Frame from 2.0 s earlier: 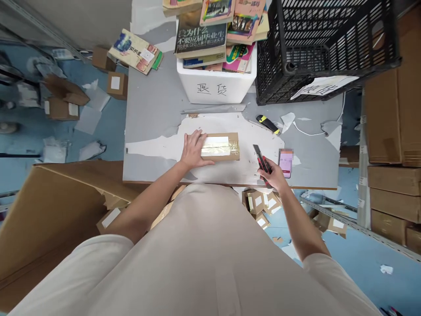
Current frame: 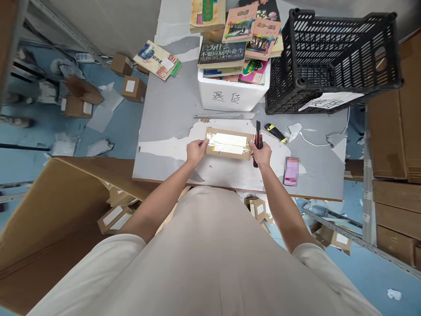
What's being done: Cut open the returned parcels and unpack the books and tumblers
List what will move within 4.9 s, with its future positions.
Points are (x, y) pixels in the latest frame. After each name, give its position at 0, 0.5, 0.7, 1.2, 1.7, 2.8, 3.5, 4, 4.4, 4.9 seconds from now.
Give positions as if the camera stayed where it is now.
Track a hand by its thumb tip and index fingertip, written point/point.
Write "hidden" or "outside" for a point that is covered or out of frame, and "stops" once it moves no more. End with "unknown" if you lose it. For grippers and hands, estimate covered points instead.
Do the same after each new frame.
small cardboard box with white labels: (229, 144) (225, 140) (227, 140) (229, 141) (230, 141) (231, 142) (234, 146) (235, 142) (235, 141) (235, 138)
red and black utility knife: (257, 143) (240, 137) (233, 140) (234, 141) (273, 151) (271, 151) (265, 160) stops
left hand: (208, 141)/(206, 145) (217, 153)/(222, 152) (217, 154)/(222, 153) (215, 155)/(222, 153) (220, 157)/(222, 152) (217, 155)/(222, 151) (226, 157)/(229, 128) (228, 156)/(229, 126) (228, 154)/(228, 123) (231, 151)/(224, 122)
right hand: (250, 143)/(254, 148) (243, 143)/(240, 132) (236, 146)/(221, 140) (238, 146)/(223, 141) (283, 157)/(261, 150) (279, 155)/(258, 148) (265, 164)/(265, 152) (263, 164)/(263, 152) (263, 167)/(261, 156) (262, 163)/(263, 160)

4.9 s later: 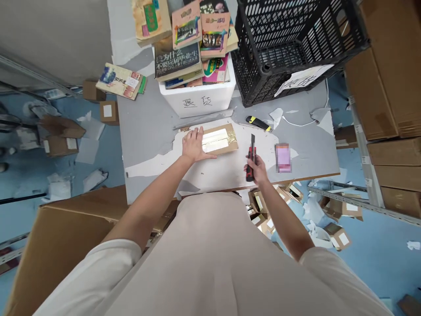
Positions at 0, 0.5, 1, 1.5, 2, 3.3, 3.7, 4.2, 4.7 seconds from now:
small cardboard box with white labels: (216, 140) (209, 155) (213, 155) (209, 161) (212, 162) (213, 158) (209, 157) (206, 162) (206, 158)
red and black utility knife: (251, 159) (225, 158) (232, 178) (239, 155) (244, 170) (247, 181) (251, 169) (242, 197) (242, 197)
left hand: (216, 155)/(201, 127) (200, 166)/(199, 161) (207, 147)/(200, 128) (198, 167)/(179, 155) (208, 179)/(198, 149) (212, 176)/(198, 150) (205, 173)/(208, 160) (202, 179)/(210, 170) (200, 183)/(192, 151)
right hand: (247, 159)/(250, 155) (223, 157)/(227, 152) (226, 179)/(233, 175) (235, 153)/(241, 150) (244, 168)/(244, 156) (247, 182)/(240, 169) (254, 177)/(257, 163) (219, 157)/(216, 147) (220, 147)/(219, 135)

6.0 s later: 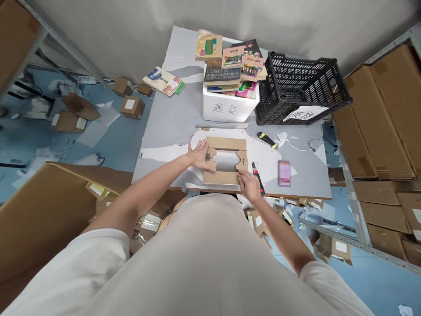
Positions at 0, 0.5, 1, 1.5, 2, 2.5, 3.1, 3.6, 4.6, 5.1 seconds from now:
small cardboard box with white labels: (224, 162) (224, 158) (226, 159) (225, 161) (223, 152) (215, 136) stops
white foam wrapping sheet: (226, 161) (226, 161) (226, 161) (220, 160) (228, 143) (233, 155) (223, 156) (175, 161) (171, 165) (171, 165)
tan book with green and yellow cover design: hidden hidden hidden hidden (212, 144) (216, 147) (221, 153) (240, 156) (238, 160) (234, 157)
left hand: (212, 173)/(209, 142) (215, 162)/(207, 141) (211, 170)/(212, 145) (213, 176)/(208, 143) (212, 165)/(202, 130) (223, 143)/(222, 114) (212, 161)/(215, 156) (154, 167)/(150, 162) (217, 172)/(221, 167) (214, 170)/(221, 167)
right hand: (238, 179)/(236, 177) (235, 166)/(243, 154) (249, 164)/(251, 155) (234, 155)/(230, 153) (249, 145)/(245, 140) (249, 122)/(245, 117) (243, 150)/(240, 139) (255, 149)/(257, 142) (267, 136)/(259, 127) (246, 141)/(244, 134)

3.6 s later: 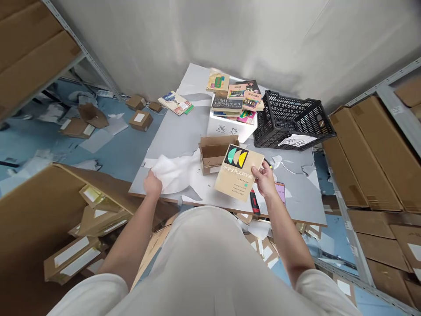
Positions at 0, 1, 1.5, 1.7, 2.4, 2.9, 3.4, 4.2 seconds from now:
tan book with green and yellow cover design: (239, 172) (237, 176) (234, 172) (234, 175) (240, 175) (240, 181) (234, 168) (259, 112)
left hand: (157, 177)/(153, 172) (218, 184)/(221, 181) (215, 183)/(221, 181) (213, 181)/(216, 180) (217, 182)/(223, 184) (226, 185)/(231, 188) (220, 184)/(222, 177) (210, 162)/(202, 153)
right hand: (252, 167)/(255, 161) (263, 157)/(257, 149) (245, 159)/(243, 153) (249, 159)/(246, 147) (266, 161)/(254, 146) (249, 161)/(247, 152) (251, 151)/(252, 154) (266, 128)/(265, 122)

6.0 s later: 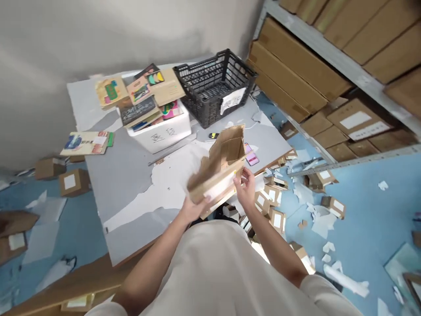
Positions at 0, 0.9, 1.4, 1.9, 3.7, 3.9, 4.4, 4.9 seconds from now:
small cardboard box with white labels: (218, 173) (307, 232) hidden hidden hidden hidden hidden hidden
cardboard parcel with yellowish tape: hidden hidden hidden hidden (75, 315) outside outside outside
right hand: (238, 179)/(246, 167) (313, 261)/(304, 257) (277, 245)/(278, 246) (245, 173)/(243, 170) (106, 315)/(96, 302) outside outside/(88, 307) outside

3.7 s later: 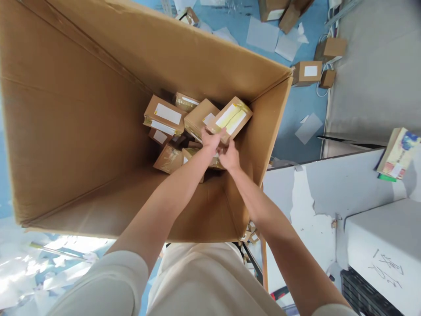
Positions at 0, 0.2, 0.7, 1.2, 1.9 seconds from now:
cardboard parcel with yellowish tape: (230, 120) (214, 123) (204, 131) (207, 207) (334, 213)
left hand: (223, 128)/(210, 124) (203, 132)/(190, 120) (190, 135)/(184, 128) (171, 215)/(157, 157) (318, 241)/(305, 210)
right hand: (218, 150)/(229, 136) (215, 146)/(221, 132) (222, 143)/(232, 133) (253, 264)/(279, 201) (370, 229)/(359, 204)

